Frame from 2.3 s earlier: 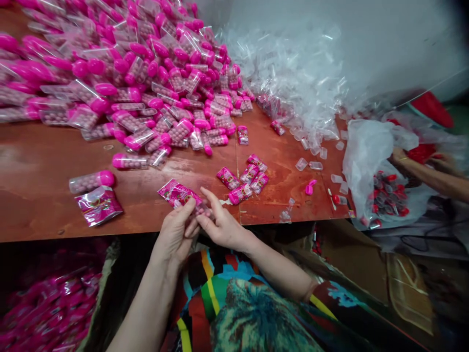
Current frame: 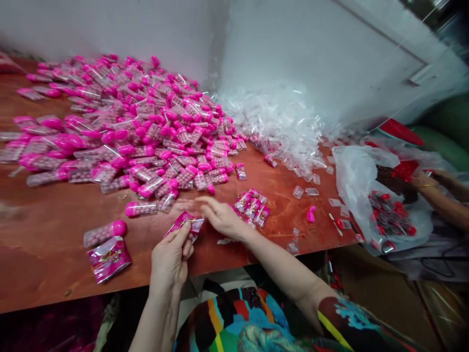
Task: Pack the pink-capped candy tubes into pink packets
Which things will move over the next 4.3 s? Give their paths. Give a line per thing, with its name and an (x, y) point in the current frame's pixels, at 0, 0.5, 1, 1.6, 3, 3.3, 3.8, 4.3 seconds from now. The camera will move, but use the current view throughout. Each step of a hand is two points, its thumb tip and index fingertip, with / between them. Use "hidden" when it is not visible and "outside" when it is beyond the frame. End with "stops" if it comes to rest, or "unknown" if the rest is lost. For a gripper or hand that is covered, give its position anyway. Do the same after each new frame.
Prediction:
pink printed packet: (187, 225) (186, 224) (188, 243) (190, 248) (200, 239) (206, 242) (246, 215) (252, 211)
pink-capped candy tube: (209, 184) (205, 197) (213, 221) (208, 248) (209, 246) (210, 243) (248, 218) hidden
left hand: (197, 223)/(192, 235) (195, 228)/(186, 241) (184, 238)/(180, 249) (199, 244)/(197, 261) (212, 241)/(208, 256) (216, 246)/(216, 263) (206, 247)/(210, 250) (185, 243)/(183, 251)
right hand: (205, 205)/(196, 199) (207, 202)/(207, 191) (209, 226)/(213, 218) (206, 256)/(209, 245) (209, 263)/(209, 235) (216, 252)/(209, 234) (237, 232)/(243, 209) (187, 238)/(184, 229)

